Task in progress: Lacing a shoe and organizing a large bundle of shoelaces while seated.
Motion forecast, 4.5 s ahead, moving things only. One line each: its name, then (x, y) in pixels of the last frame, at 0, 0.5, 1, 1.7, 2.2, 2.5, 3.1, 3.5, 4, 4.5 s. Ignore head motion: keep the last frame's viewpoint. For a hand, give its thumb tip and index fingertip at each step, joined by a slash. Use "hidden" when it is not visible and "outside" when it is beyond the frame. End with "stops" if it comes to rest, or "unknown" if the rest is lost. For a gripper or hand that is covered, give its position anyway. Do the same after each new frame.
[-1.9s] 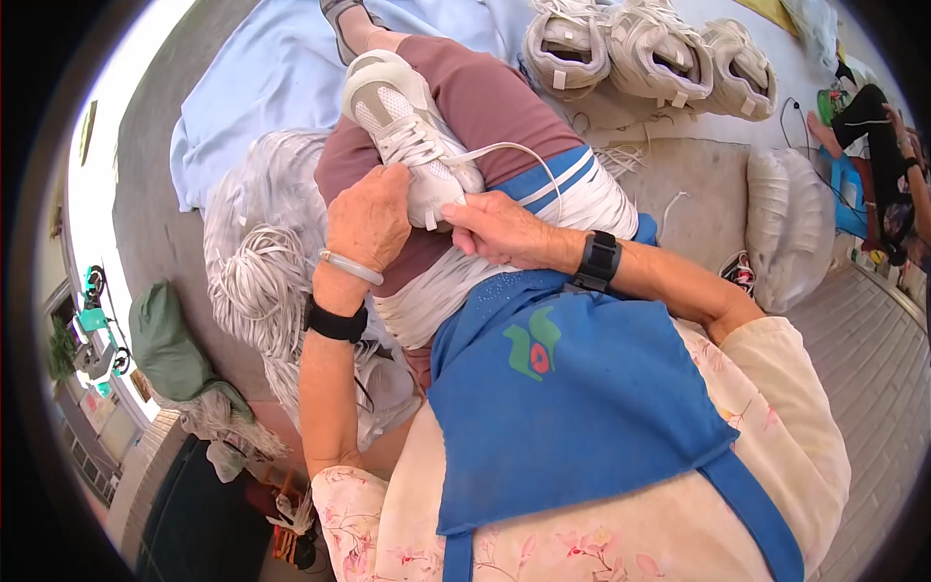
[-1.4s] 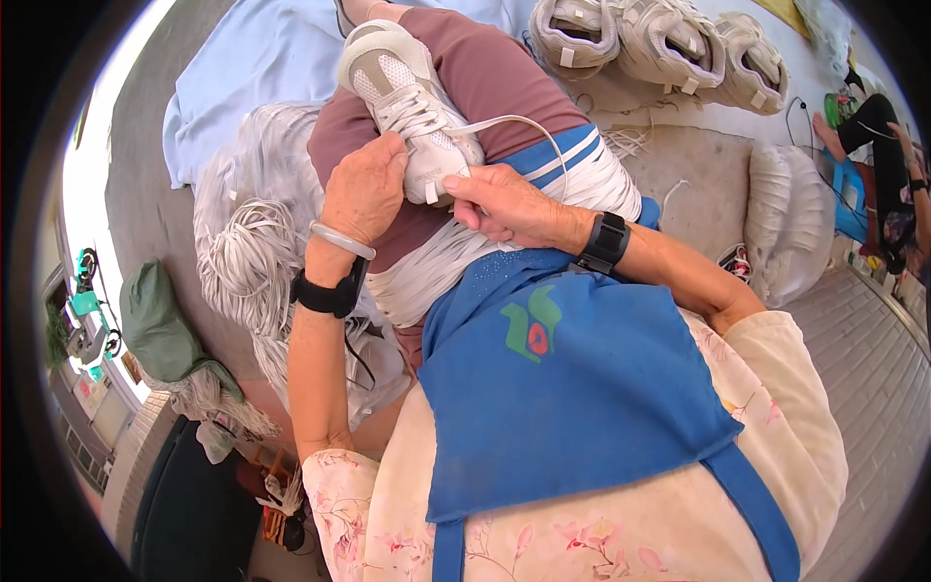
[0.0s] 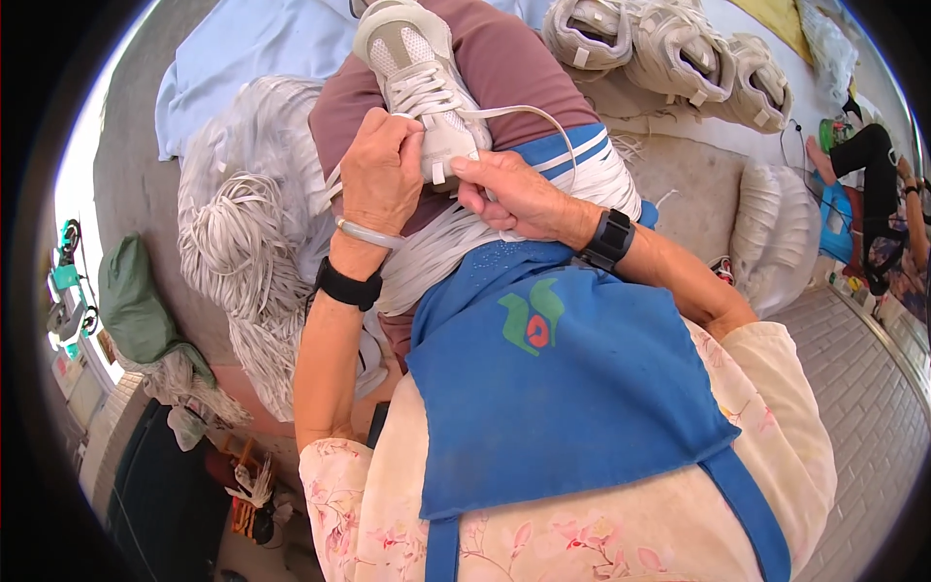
white flat shoelace: (432, 103) (434, 100) (420, 105) (412, 101) (411, 98) (446, 127) (424, 114) (436, 107) (427, 110) (423, 106)
left hand: (417, 135)/(418, 130) (414, 128)/(409, 120) (434, 162)/(463, 164) (439, 149)/(450, 125) (409, 154)/(431, 147) (422, 162)/(459, 179) (731, 305)/(712, 312) (538, 188)/(541, 212) (403, 137)/(401, 122) (404, 138)/(403, 123)
right hand: (456, 162)/(463, 189) (453, 161)/(461, 190) (500, 137)/(493, 138) (447, 115)/(449, 105) (440, 108)/(452, 103) (617, 181)/(627, 186) (496, 141)/(495, 162) (542, 153)/(544, 154) (499, 149)/(497, 124) (470, 139)/(465, 120)

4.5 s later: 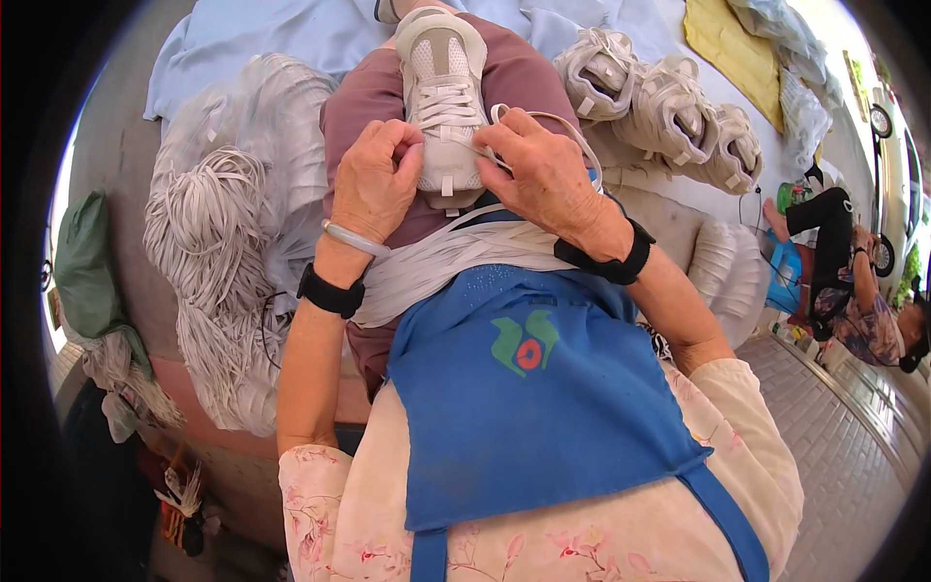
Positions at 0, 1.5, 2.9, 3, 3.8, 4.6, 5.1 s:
white flat shoelace: (447, 121) (445, 115) (455, 122) (454, 121) (436, 112) stops
left hand: (419, 148)/(421, 133) (419, 143)/(419, 136) (422, 160)/(413, 187) (425, 170)/(421, 196) (434, 158)/(454, 142) (431, 157)/(448, 130) (426, 158)/(446, 131)
right hand: (484, 162)/(484, 144) (473, 148)/(480, 143) (518, 147)/(526, 160) (525, 139)/(526, 149) (454, 151)/(457, 139) (460, 156)/(449, 137) (452, 167)/(445, 140)

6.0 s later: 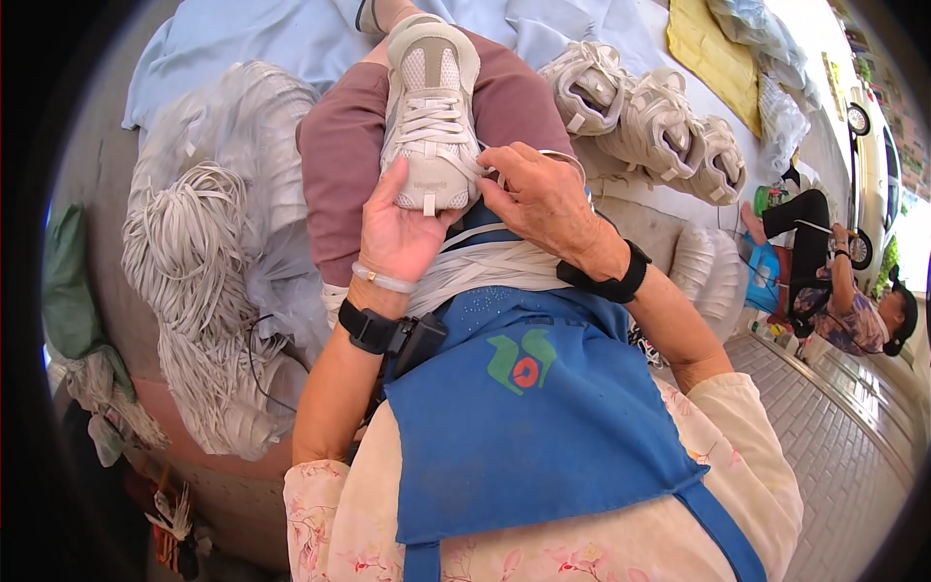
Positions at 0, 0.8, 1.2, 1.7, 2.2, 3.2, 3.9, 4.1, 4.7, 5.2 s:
left hand: (400, 155)/(429, 136) (412, 147)/(430, 137) (412, 153)/(433, 137) (418, 151)/(435, 136) (415, 142)/(434, 134) (419, 149)/(437, 137) stops
right hand: (487, 184)/(486, 168) (492, 157)/(492, 147) (456, 163)/(459, 142) (493, 152)/(492, 146) (447, 155)/(453, 148) (468, 150)/(466, 146) (467, 138)/(477, 144) stops

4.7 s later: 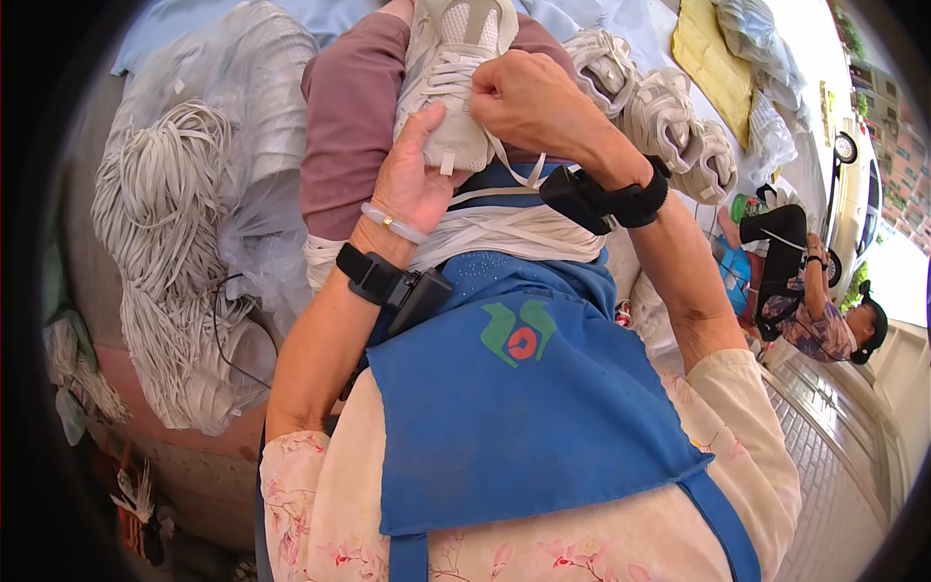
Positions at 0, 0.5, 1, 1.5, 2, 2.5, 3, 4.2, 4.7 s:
white flat shoelace: (451, 81) (453, 83) (450, 83) (448, 85) (450, 85) (452, 82) (451, 83) (434, 88) (429, 88)
left hand: (435, 104)/(454, 94) (436, 106)/(455, 94) (435, 111)/(453, 97) (443, 119)/(458, 100) (444, 123)/(460, 102) (444, 124)/(463, 105) (441, 118)/(459, 100) (454, 135)/(465, 111) (452, 135)/(464, 111)
right hand: (485, 99)/(494, 106) (483, 103)/(497, 107) (486, 107)/(486, 115) (484, 103)/(490, 111) (484, 104)/(494, 111) (481, 104)/(484, 104) (476, 106)/(479, 101) (460, 106)/(462, 99) (455, 102)/(461, 98)

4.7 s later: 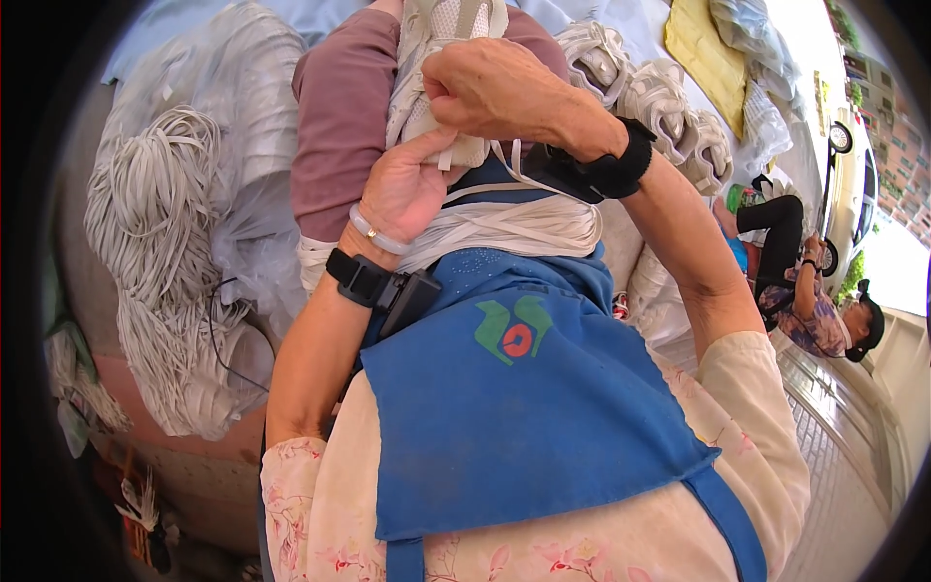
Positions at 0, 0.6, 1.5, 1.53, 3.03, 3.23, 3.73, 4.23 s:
white and beige sneaker: (436, 73) (458, 74) stops
white flat shoelace: (419, 84) (468, 92) (449, 95) (446, 97) (468, 92) (489, 70) (461, 98) (456, 82)
left hand: (444, 131)/(456, 106) (383, 158)/(416, 174) unknown
right hand: (447, 98)/(453, 93) (322, 293)/(322, 266) (487, 118)/(488, 111) (481, 115)/(483, 109) (514, 130)/(505, 131) (522, 141)/(514, 137) (512, 110)/(498, 107) (467, 112)/(466, 105)

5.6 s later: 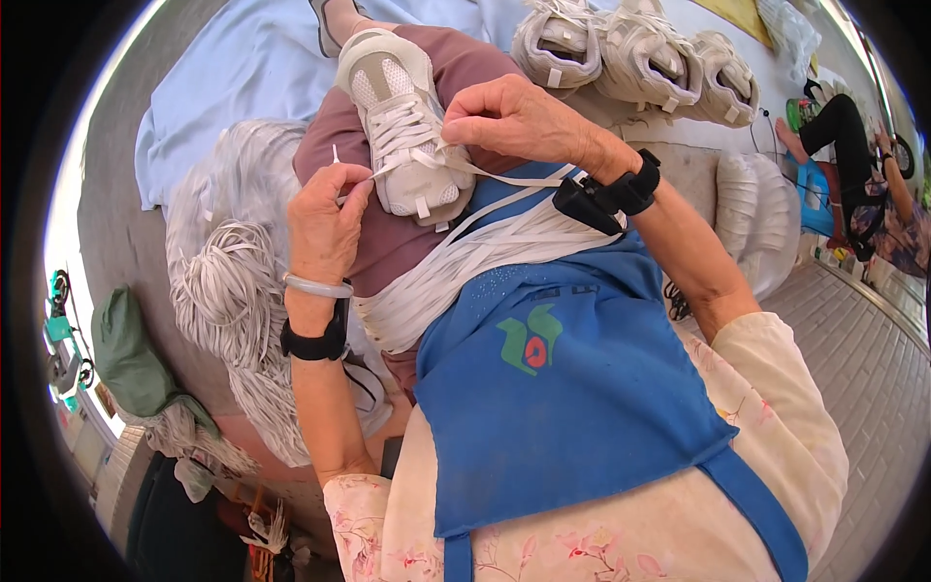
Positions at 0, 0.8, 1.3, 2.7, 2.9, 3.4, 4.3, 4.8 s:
left hand: (365, 186)/(361, 176) (234, 272)/(228, 264) (355, 181)/(351, 156) (365, 207)/(371, 201) (366, 205)/(371, 204) (360, 184)/(363, 178) (364, 160)/(372, 163) (366, 157)/(372, 157)
right hand: (447, 135)/(452, 144) (457, 153)/(452, 136) (480, 158)/(481, 153) (518, 195)/(512, 183) (522, 212)/(517, 200) (518, 178)/(513, 171) (466, 134)/(465, 131) (452, 137)/(461, 134)

